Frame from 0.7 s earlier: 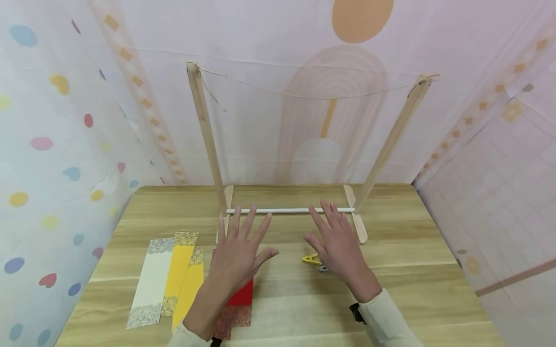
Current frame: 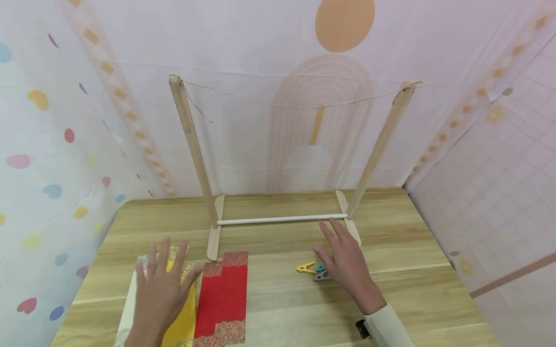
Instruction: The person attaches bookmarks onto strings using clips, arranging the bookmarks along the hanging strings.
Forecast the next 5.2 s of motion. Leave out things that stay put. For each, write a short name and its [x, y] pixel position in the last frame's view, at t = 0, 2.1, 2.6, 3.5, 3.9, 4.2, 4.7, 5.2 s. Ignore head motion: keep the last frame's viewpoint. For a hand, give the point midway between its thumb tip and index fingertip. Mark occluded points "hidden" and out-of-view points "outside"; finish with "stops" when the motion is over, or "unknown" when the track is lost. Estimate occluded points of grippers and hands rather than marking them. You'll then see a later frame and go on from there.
cream bookmark with patterned ends: [129, 304] hidden [137, 290] [130, 286] [137, 271] [145, 255] [174, 235] [186, 209]
right hand: [304, 234] [333, 266] [336, 265] [343, 258] [340, 256] [338, 255] [335, 252] [332, 245]

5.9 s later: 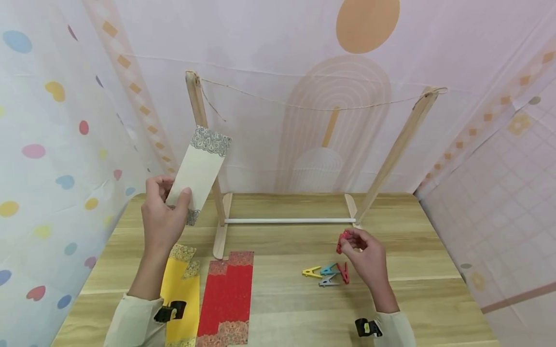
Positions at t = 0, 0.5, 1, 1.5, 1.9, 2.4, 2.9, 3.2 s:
cream bookmark with patterned ends: [197, 174] [196, 164] [194, 156] [194, 154] [194, 153] [194, 152] [194, 150] hidden
red clothespin: [343, 241] [335, 231] [321, 206] [305, 191] [295, 180] [279, 161] [266, 133] hidden
left hand: [169, 185] [166, 176] [165, 170] [165, 168] stops
right hand: [330, 235] [322, 225] [309, 204] [294, 189] [284, 178] [270, 158] [257, 130] unknown

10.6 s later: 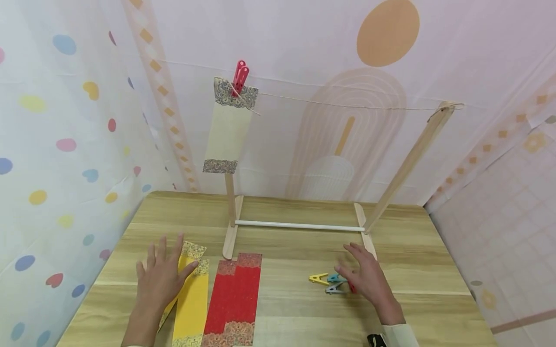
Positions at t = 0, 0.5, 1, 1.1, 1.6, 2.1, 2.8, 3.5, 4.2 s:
yellow bookmark with patterned ends: [176, 282] [176, 282] [179, 273] [179, 273] [176, 276] [174, 275] [173, 276] [174, 259] [185, 232]
red clothespin: [352, 286] [352, 286] [351, 280] [351, 280] [351, 278] [352, 277] [359, 267] [360, 260] [355, 241]
left hand: [179, 247] [175, 254] [173, 261] [173, 263] [173, 270] [171, 272] [174, 265] [177, 247] [184, 222]
right hand: [327, 254] [332, 265] [336, 277] [337, 277] [337, 277] [340, 277] [345, 265] [346, 253] [342, 236]

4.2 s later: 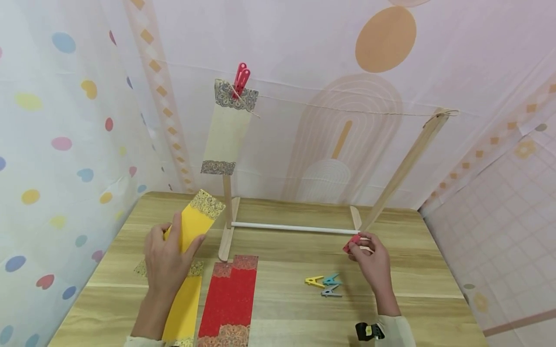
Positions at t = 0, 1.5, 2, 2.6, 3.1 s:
yellow bookmark with patterned ends: [185, 232] [207, 185] [217, 175] [226, 161] hidden
red clothespin: [352, 244] [348, 174] [343, 143] [331, 123] hidden
left hand: [181, 223] [202, 179] [211, 168] [215, 154] unknown
right hand: [339, 238] [337, 171] [331, 141] [319, 122] unknown

